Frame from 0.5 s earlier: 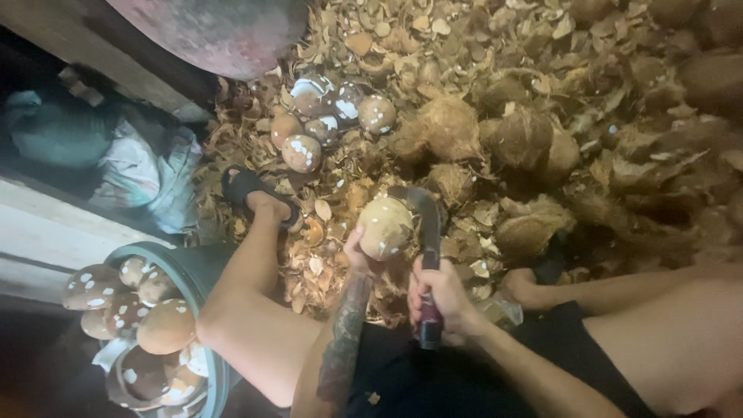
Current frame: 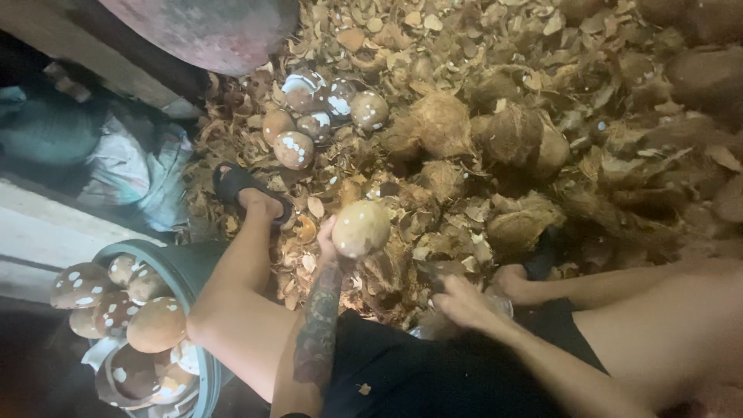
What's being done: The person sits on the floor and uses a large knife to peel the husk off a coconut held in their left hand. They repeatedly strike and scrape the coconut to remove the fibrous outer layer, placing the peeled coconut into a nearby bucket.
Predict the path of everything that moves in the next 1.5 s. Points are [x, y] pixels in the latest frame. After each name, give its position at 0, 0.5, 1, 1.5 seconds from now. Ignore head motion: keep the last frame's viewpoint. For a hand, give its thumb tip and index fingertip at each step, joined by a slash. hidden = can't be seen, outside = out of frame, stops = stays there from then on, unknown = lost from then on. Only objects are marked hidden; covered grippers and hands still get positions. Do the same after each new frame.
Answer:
large curved knife: [439, 284] [483, 261] [414, 248] [419, 239]
left hand: [336, 214]/[353, 213] [312, 222]/[355, 204] [321, 219]/[343, 203] [336, 212]/[351, 202]
right hand: [434, 309]/[437, 289] [460, 308]/[464, 317] [428, 310]/[425, 294] [430, 298]/[428, 294]

